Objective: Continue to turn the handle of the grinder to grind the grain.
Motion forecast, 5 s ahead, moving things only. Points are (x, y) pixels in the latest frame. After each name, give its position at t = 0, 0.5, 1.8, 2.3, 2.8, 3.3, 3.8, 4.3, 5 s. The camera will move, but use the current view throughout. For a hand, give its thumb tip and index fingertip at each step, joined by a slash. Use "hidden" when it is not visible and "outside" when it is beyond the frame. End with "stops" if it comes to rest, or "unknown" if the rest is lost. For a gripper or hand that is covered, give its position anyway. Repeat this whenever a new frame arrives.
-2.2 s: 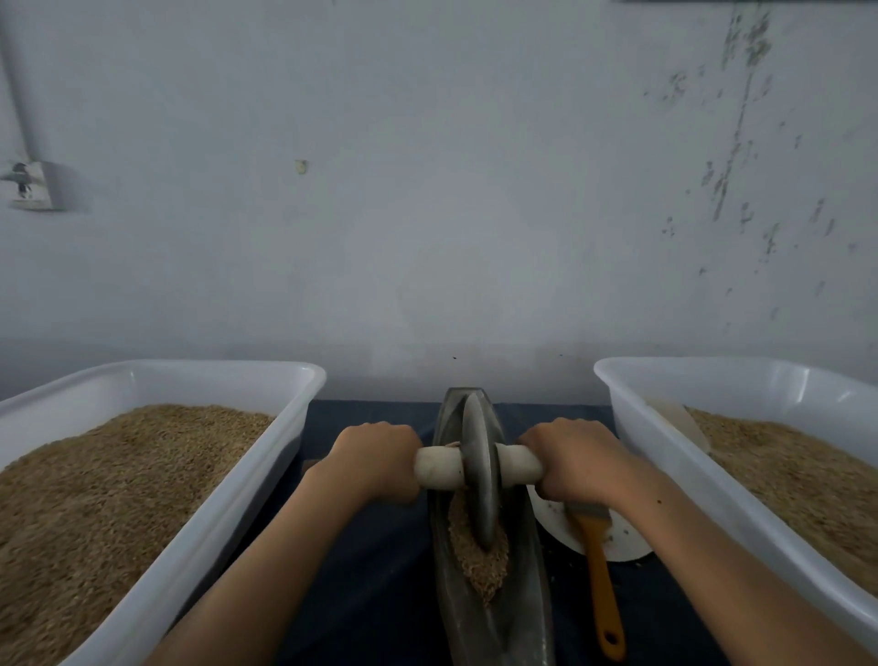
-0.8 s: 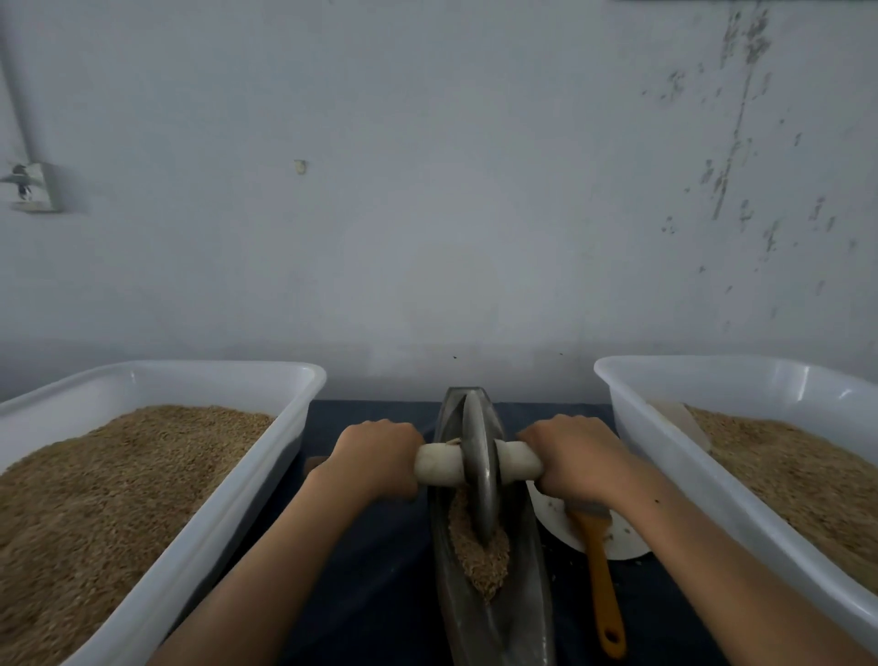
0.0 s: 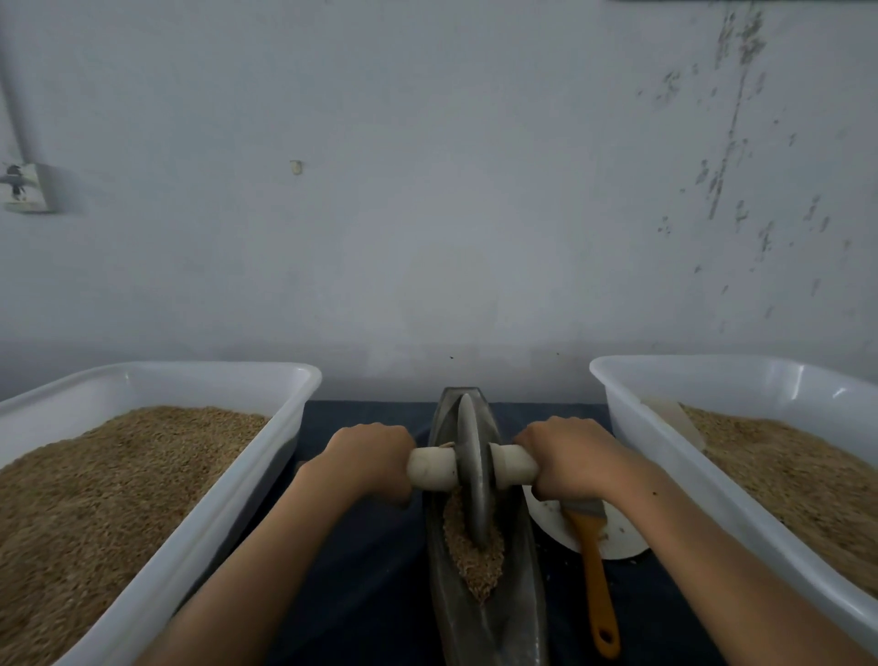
left hand: (404, 492)/(405, 458) (412, 456)/(413, 437) (413, 446)/(414, 431) (409, 475)/(409, 450) (407, 493)/(410, 461) (412, 463)/(415, 438) (415, 456)/(416, 436) (405, 498)/(408, 461) (405, 497)/(408, 464)
right hand: (532, 480)/(515, 462) (526, 450)/(514, 440) (515, 443)/(510, 436) (530, 474)/(517, 463) (530, 480)/(521, 468) (525, 453)/(514, 447) (522, 454)/(512, 447) (534, 485)/(522, 471) (531, 483)/(519, 466)

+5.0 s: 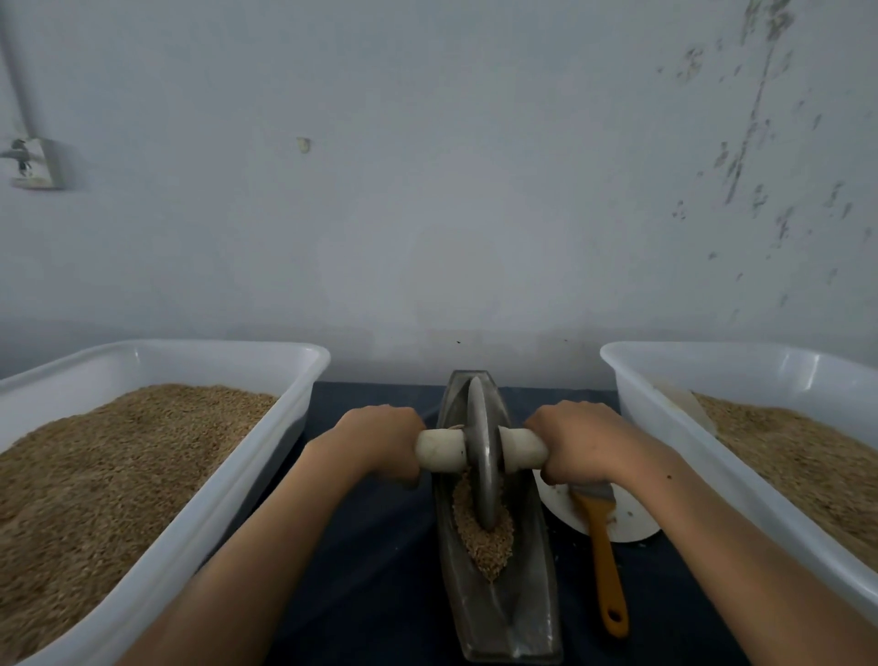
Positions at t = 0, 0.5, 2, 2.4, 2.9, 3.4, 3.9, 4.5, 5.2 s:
metal grinding wheel with wooden axle handle: (483, 449) (484, 439) (483, 448) (483, 430) (484, 444) (483, 447) (483, 434) stops
left hand: (414, 477)/(416, 445) (421, 444)/(424, 423) (418, 468)/(418, 441) (423, 424)/(422, 407) (417, 454)/(419, 430) (413, 467)/(417, 440) (425, 433)/(426, 415) (421, 428)/(423, 411) (424, 425)/(425, 410)
right hand: (541, 466)/(529, 449) (538, 447)/(524, 438) (541, 465)/(527, 447) (533, 427)/(529, 422) (543, 460)/(530, 446) (541, 461)/(529, 442) (535, 430)/(525, 423) stops

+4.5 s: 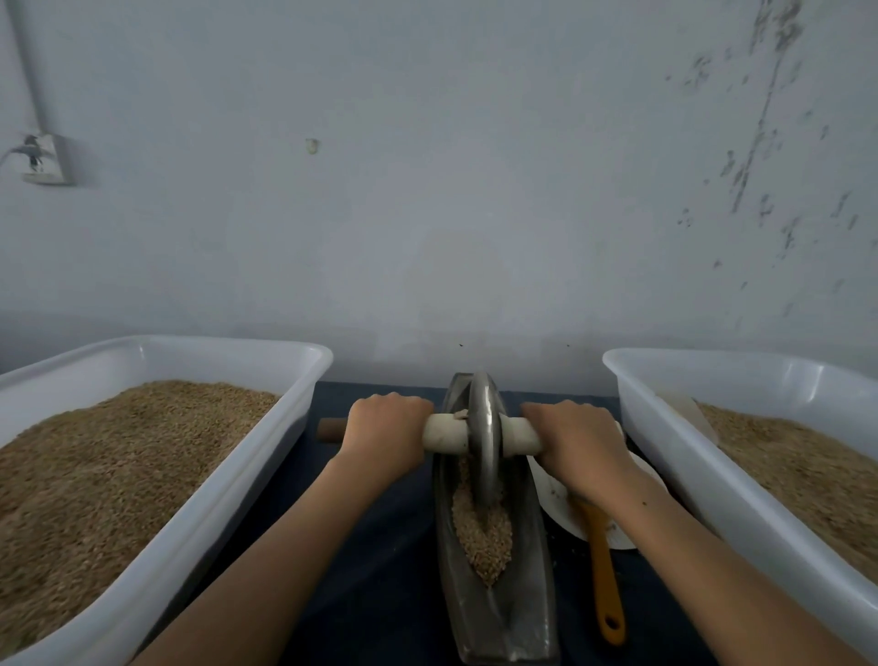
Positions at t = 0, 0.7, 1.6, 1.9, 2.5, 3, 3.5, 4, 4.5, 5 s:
metal grinding wheel with wooden axle handle: (484, 435) (485, 436) (487, 445) (487, 449) (485, 453) (482, 449) (483, 434) (482, 442) (487, 456) (483, 438)
left hand: (421, 430)/(424, 413) (425, 427)/(426, 412) (418, 456)/(417, 429) (417, 465)/(416, 436) (417, 476)/(415, 445) (416, 472)/(415, 442) (422, 429)/(423, 411) (415, 451)/(415, 427) (415, 477)/(415, 443) (423, 439)/(423, 417)
right hand: (533, 432)/(528, 428) (531, 432)/(523, 427) (535, 452)/(523, 442) (538, 461)/(525, 448) (544, 468)/(531, 456) (540, 461)/(529, 448) (530, 430)/(522, 424) (535, 443)/(525, 435) (547, 480)/(532, 460) (535, 438)/(524, 426)

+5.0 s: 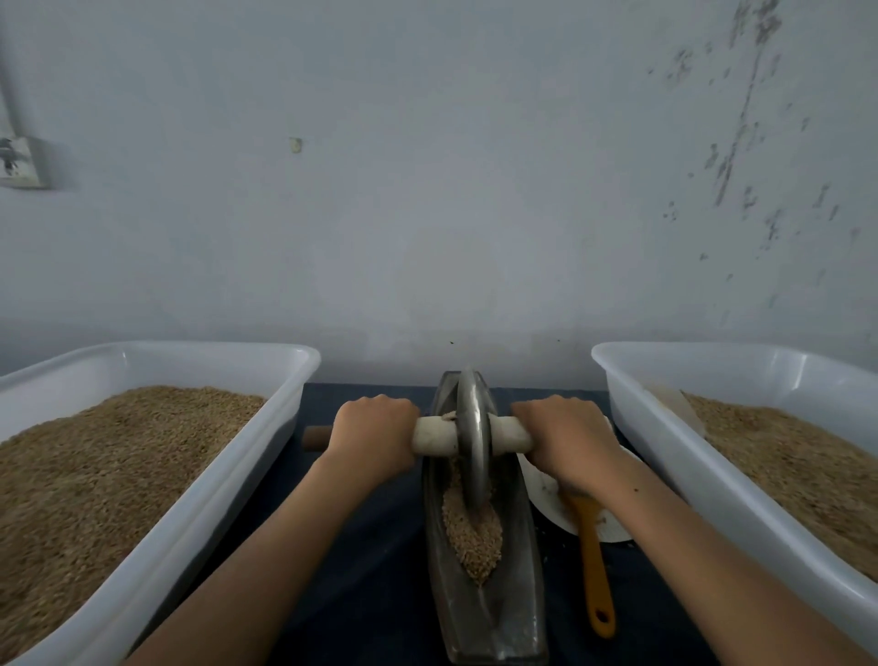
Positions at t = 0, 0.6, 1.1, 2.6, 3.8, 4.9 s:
metal grinding wheel with wooden axle handle: (473, 435) (473, 433) (472, 443) (473, 434) (476, 454) (477, 431)
left hand: (412, 438)/(412, 416) (412, 429)/(413, 411) (406, 460)/(406, 433) (410, 434)/(411, 416) (404, 479)/(403, 446) (413, 427)/(414, 408)
right hand: (524, 434)/(514, 423) (521, 426)/(514, 420) (525, 446)/(513, 434) (523, 436)/(513, 423) (535, 472)/(521, 455) (519, 427)/(517, 425)

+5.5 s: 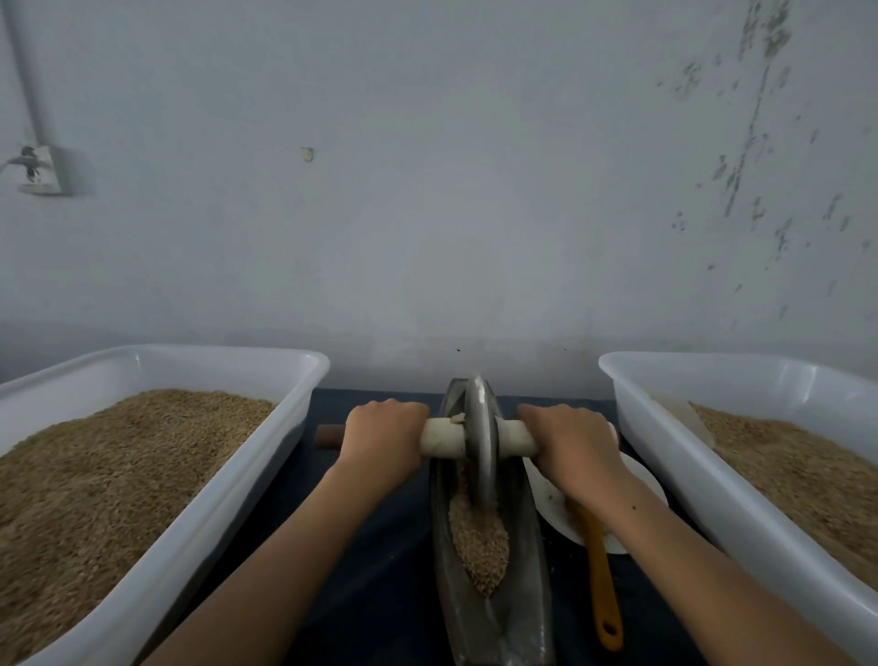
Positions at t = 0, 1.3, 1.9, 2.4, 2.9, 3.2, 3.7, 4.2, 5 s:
metal grinding wheel with wooden axle handle: (480, 438) (482, 451) (484, 463) (482, 454) (480, 442) (481, 456) (482, 439) stops
left hand: (420, 435)/(420, 417) (417, 458)/(416, 434) (411, 487)/(413, 453) (414, 465)/(416, 438) (421, 443)/(421, 425) (415, 475)/(423, 444) (423, 436)/(422, 416) (411, 449)/(415, 429) (418, 437)/(420, 417)
right hand: (528, 435)/(523, 425) (536, 457)/(524, 446) (544, 493)/(530, 471) (540, 467)/(527, 449) (528, 438)/(520, 429) (541, 476)/(527, 453) (530, 438)/(522, 430) (538, 457)/(528, 446) (533, 447)/(524, 438)

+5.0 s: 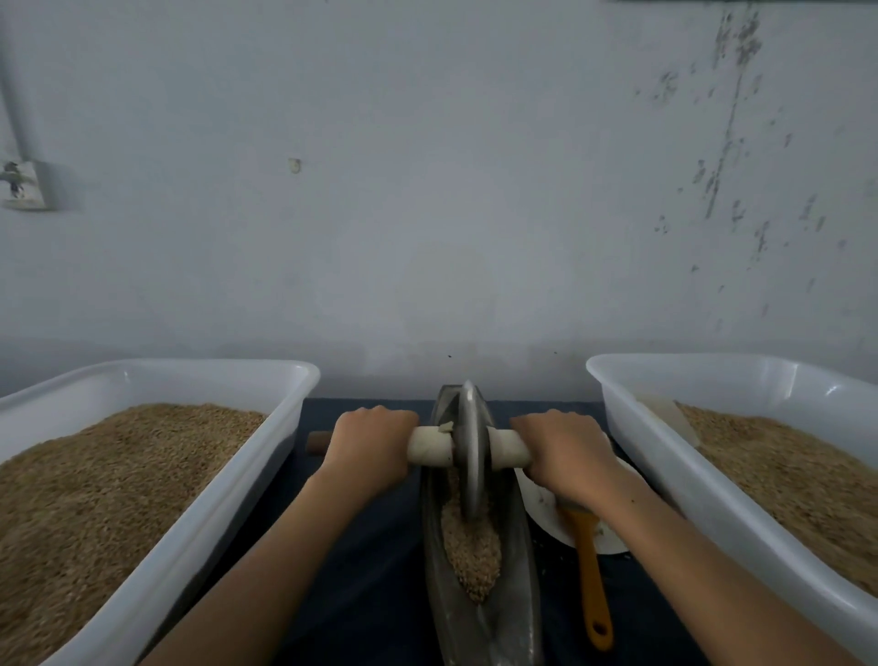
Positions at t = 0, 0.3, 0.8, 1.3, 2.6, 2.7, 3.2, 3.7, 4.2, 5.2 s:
metal grinding wheel with wooden axle handle: (472, 448) (470, 461) (470, 449) (474, 462) (474, 473) (475, 466) (472, 465) (470, 448) (474, 459) (474, 443)
left hand: (409, 445)/(410, 425) (400, 486)/(405, 461) (396, 450)/(400, 428) (394, 477)/(395, 449) (398, 502)/(404, 469) (402, 485)/(404, 452) (401, 488)/(406, 457) (410, 446)/(411, 428) (404, 469)/(405, 444) (413, 433)/(412, 420)
right hand: (523, 451)/(514, 443) (531, 470)/(518, 456) (526, 453)/(517, 447) (533, 483)/(522, 468) (539, 500)/(527, 477) (535, 488)/(527, 471) (534, 484)/(519, 461) (519, 445)/(511, 435) (530, 470)/(519, 456) (521, 440)/(517, 429)

